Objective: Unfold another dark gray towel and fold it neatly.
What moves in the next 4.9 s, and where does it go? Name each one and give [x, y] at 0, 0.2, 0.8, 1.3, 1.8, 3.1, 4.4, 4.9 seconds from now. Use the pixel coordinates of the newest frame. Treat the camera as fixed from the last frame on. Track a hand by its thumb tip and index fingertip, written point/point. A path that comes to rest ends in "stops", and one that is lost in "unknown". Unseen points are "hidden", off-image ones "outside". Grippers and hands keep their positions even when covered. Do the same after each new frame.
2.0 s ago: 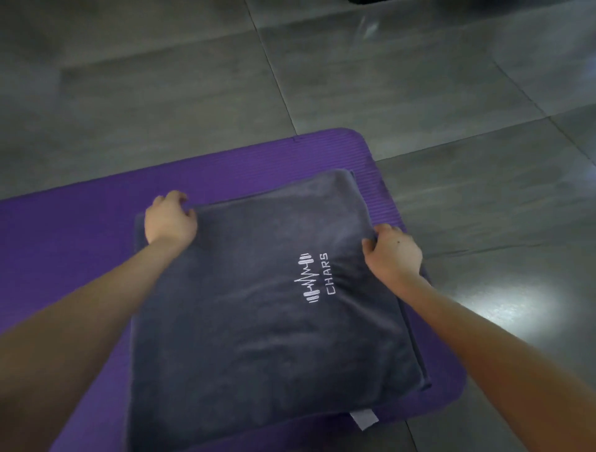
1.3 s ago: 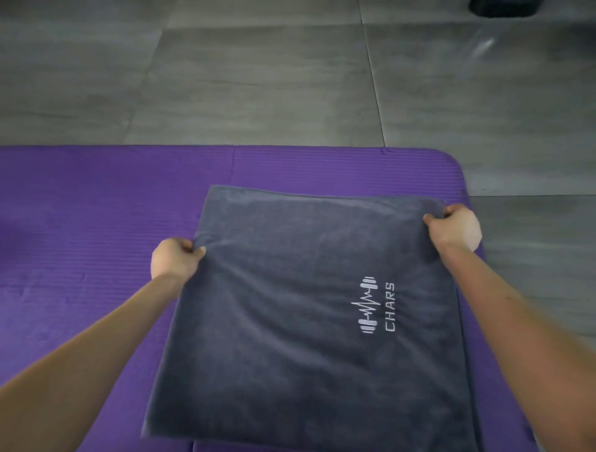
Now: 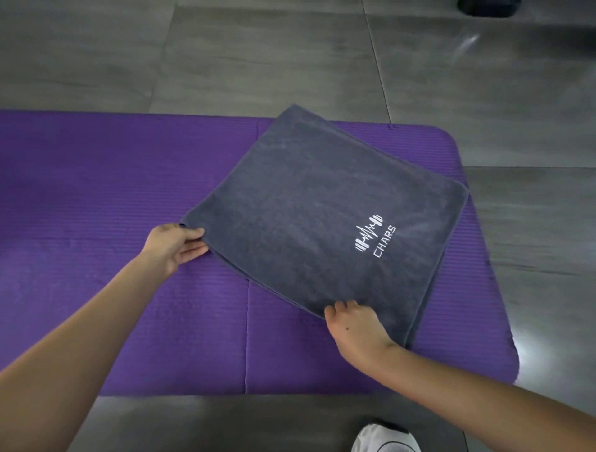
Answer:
dark gray towel with white logo: [331, 224] [318, 220] [272, 240] [278, 241] [279, 257] [281, 217] [281, 248] [292, 260]
left hand: [205, 234]/[199, 230] [183, 202]/[171, 197] [232, 290]/[224, 290] [239, 410]/[251, 358] [191, 377]/[205, 377] [216, 195]/[218, 191] [187, 215]/[187, 214] [191, 244]/[185, 247]
right hand: [361, 359]/[345, 335] [308, 330]/[309, 323] [318, 325]/[320, 317] [403, 314]/[392, 293] [402, 318]/[390, 320] [348, 206]/[351, 195] [378, 233]/[384, 229] [384, 267]/[395, 273]

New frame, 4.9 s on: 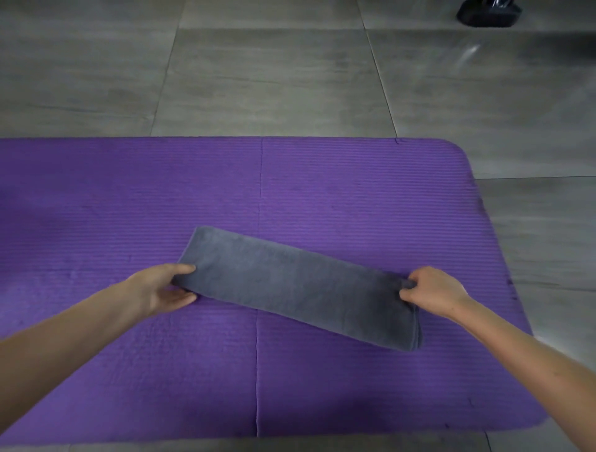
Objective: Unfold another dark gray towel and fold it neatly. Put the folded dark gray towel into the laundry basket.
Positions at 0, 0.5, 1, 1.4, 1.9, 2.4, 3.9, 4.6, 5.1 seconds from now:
dark gray towel with white logo: [303, 287] [300, 296] [298, 287] [292, 265] [281, 243] [281, 243] [284, 290] [255, 195] [79, 145]
left hand: [196, 272]/[190, 275] [272, 244]/[285, 234] [305, 391]/[321, 356] [295, 322]/[293, 306] [272, 245]/[266, 244] [288, 316]/[290, 269] [265, 264]/[263, 283] [236, 174]/[243, 200] [68, 139]/[87, 184]
right hand: [401, 291]/[413, 297] [347, 373]/[348, 382] [349, 358]/[345, 369] [323, 343]/[337, 285] [303, 244]/[316, 250] [303, 255]/[320, 254] [304, 259]/[311, 282] [283, 188]/[284, 206] [168, 141]/[173, 176]

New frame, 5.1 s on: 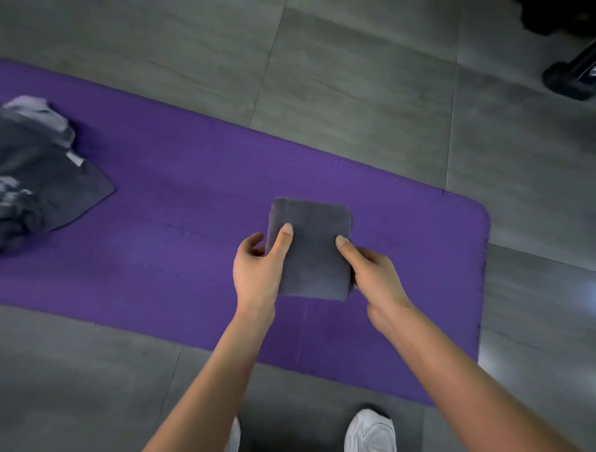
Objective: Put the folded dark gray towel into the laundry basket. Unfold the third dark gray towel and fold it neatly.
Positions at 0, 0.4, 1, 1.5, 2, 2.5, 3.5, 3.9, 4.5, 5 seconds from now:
dark gray towel with white logo: [310, 249] [22, 262] hidden hidden hidden outside outside outside outside hidden

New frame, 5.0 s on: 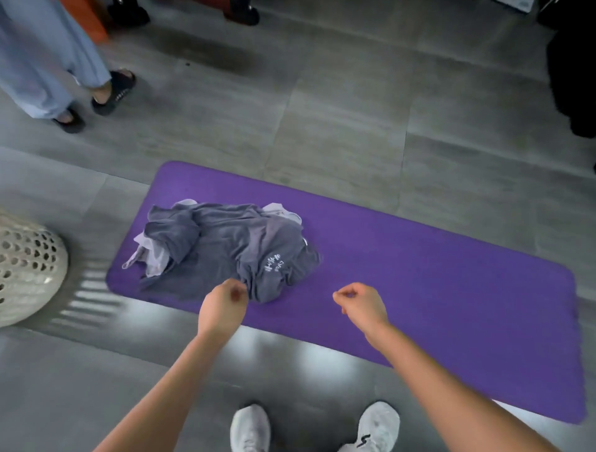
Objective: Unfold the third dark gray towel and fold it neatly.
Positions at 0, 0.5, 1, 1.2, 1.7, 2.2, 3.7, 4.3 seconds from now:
dark gray towel with white logo: [242, 247] [244, 243] [261, 253] [278, 257] [354, 291] [410, 305] [406, 307] [417, 290]
left hand: [239, 294]/[245, 294] [278, 289]/[274, 284] [291, 296]/[289, 295] [329, 292]/[326, 291] [454, 331]/[451, 328] [526, 361]/[526, 355] [344, 260]/[342, 256] [388, 282]/[381, 281]
right hand: [333, 291]/[335, 296] [311, 283]/[311, 273] [332, 276]/[330, 277] [373, 274]/[369, 275] [498, 323]/[494, 315] [575, 335]/[571, 329] [446, 298]/[448, 295] [435, 312]/[437, 311]

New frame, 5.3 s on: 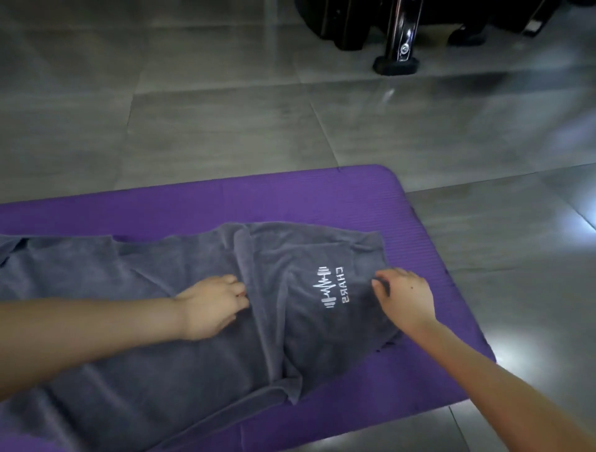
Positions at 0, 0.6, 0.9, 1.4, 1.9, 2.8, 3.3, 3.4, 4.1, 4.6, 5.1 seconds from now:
dark gray towel with white logo: [158, 331] [231, 306] [251, 289] [236, 268] [236, 277] [232, 310] [179, 315] [168, 307] [130, 307] [126, 309] [109, 324]
left hand: [239, 314]/[249, 304] [286, 229]/[283, 218] [284, 208]/[281, 207] [308, 268]/[313, 248] [355, 322]/[363, 294] [143, 300]/[143, 290] outside outside outside outside outside
right hand: [374, 280]/[378, 284] [372, 236]/[375, 239] [389, 218]/[386, 203] [398, 273]/[412, 272] [441, 314]/[441, 308] [231, 299]/[223, 269] [76, 337]/[61, 315] [39, 362]/[37, 339] [7, 394]/[17, 400] [5, 402]/[18, 357] outside

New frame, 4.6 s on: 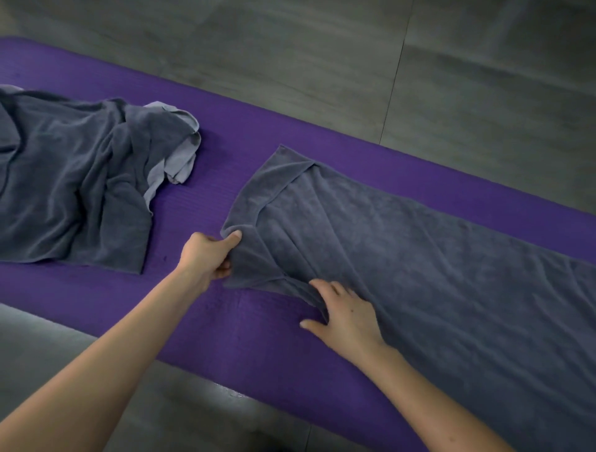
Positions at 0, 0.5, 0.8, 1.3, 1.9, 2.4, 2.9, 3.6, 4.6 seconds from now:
dark gray towel with white logo: [438, 298] [431, 308] [420, 313] [397, 304] [381, 297] [378, 291] [380, 293] [369, 283] [407, 300]
left hand: [242, 232]/[231, 248] [224, 259]/[214, 266] [195, 328]/[189, 292] [190, 320]/[185, 326] [202, 327]/[200, 302] [213, 314]/[215, 287] [221, 219]/[222, 224] [284, 150]/[276, 143] [241, 299]/[241, 289]
right hand: [303, 315]/[310, 278] [307, 325]/[303, 325] [283, 369]/[279, 359] [244, 266]/[252, 279] [232, 273]/[245, 270] [249, 224]/[260, 222] [312, 183]/[322, 177] [348, 172]/[348, 166] [293, 315]/[291, 309]

